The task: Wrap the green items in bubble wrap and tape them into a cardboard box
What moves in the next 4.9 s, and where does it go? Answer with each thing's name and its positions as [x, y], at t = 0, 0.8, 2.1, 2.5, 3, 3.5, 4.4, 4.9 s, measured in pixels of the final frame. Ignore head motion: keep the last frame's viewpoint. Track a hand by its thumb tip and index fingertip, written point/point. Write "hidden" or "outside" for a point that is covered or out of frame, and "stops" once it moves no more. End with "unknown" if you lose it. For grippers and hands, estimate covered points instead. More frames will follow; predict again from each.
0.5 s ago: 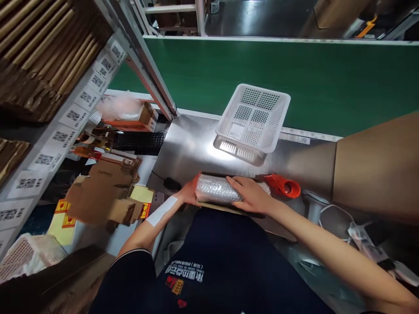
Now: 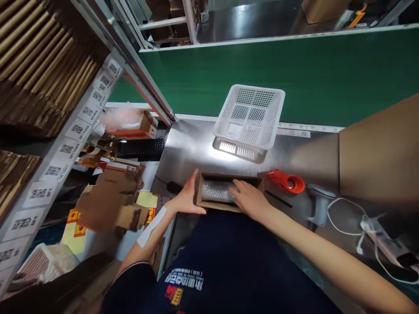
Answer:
small brown cardboard box: [229, 193] [230, 192] [228, 193] [228, 192] [230, 192] [227, 188] [230, 190] [219, 190]
orange tape dispenser: [285, 181] [285, 181] [285, 181] [285, 181] [285, 181] [285, 181] [251, 179] [239, 185]
left hand: [206, 212]/[200, 174] [213, 192]/[219, 183] [214, 188]/[208, 174] [215, 185]/[206, 162] [210, 206]/[215, 186] [209, 183]/[209, 176] [218, 181]/[216, 171] [205, 170]/[212, 177]
right hand: [239, 201]/[230, 193] [237, 200]/[234, 190] [240, 188]/[246, 176] [240, 187]/[249, 169] [262, 212]/[242, 192] [243, 184]/[251, 171] [251, 191]/[253, 197] unknown

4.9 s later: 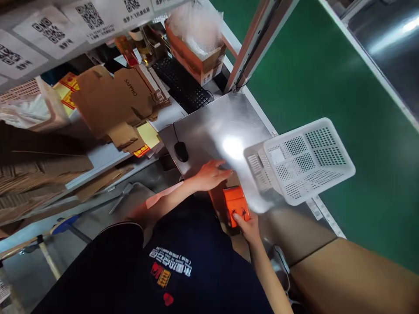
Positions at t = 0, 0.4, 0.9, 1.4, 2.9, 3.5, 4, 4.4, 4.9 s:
small brown cardboard box: [226, 199] [226, 200] [225, 194] [226, 194] [219, 182] [208, 170] [210, 169] [214, 174] [219, 180]
orange tape dispenser: [250, 216] [237, 207] [238, 209] [236, 207] [243, 232] [245, 237] [251, 240] [256, 242] [254, 249]
left hand: [232, 172]/[229, 181] [230, 184]/[226, 187] [213, 153]/[210, 156] [217, 169]/[218, 165] [207, 210]/[220, 195] [199, 193]/[215, 188] [209, 203]/[219, 201] unknown

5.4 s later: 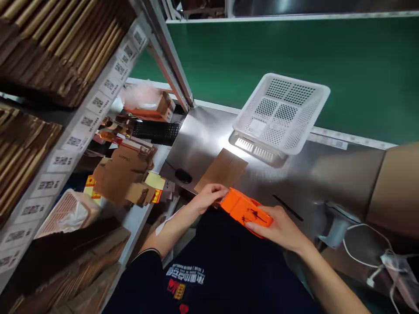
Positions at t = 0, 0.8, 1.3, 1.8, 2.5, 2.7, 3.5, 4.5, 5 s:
small brown cardboard box: [220, 175] [220, 175] [220, 178] [226, 180] [227, 179] [228, 179] [224, 175] [229, 178] [231, 177]
orange tape dispenser: [246, 212] [254, 201] [246, 197] [222, 176] [260, 199] [259, 197] [257, 190] [278, 204] [259, 196]
left hand: [232, 193]/[228, 196] [201, 159]/[195, 163] [209, 165]/[208, 170] [211, 154]/[213, 160] [220, 183]/[222, 162] [223, 172]/[220, 166] [221, 182]/[220, 156] [220, 181]/[220, 160] [239, 201]/[242, 199]
right hand: [245, 222]/[254, 226] [250, 207]/[257, 212] [246, 203]/[250, 205] [214, 176]/[226, 180] [260, 203]/[275, 210] [256, 200]/[266, 205] [248, 189]/[267, 198] [263, 201]/[282, 210] [257, 197]/[259, 196]

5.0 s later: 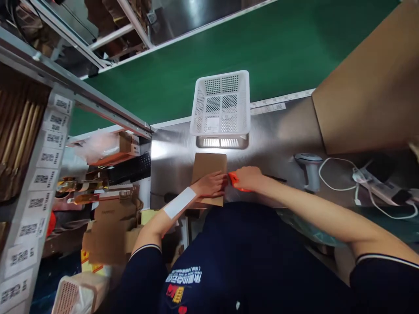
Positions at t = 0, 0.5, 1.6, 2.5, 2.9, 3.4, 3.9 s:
orange tape dispenser: [239, 181] [265, 176] [190, 173] [196, 173] [248, 182] [243, 181] [215, 183]
left hand: [226, 195]/[229, 192] [216, 153]/[213, 157] [176, 166]/[178, 171] [190, 183]/[191, 163] [191, 181]/[190, 163] [194, 167]/[192, 171] [208, 189]/[205, 165]
right hand: [237, 184]/[240, 181] [257, 175]/[268, 181] [184, 173]/[195, 175] [189, 175]/[203, 177] [240, 184]/[256, 187] [241, 186]/[248, 187] [209, 189]/[227, 186]

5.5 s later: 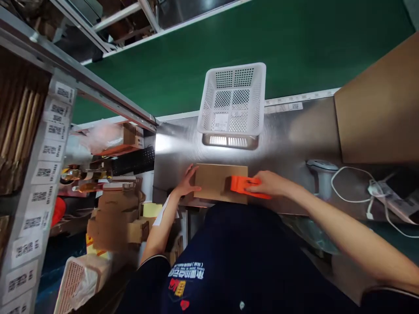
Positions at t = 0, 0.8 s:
left hand: [201, 189]/[198, 168] [194, 179]/[199, 171]

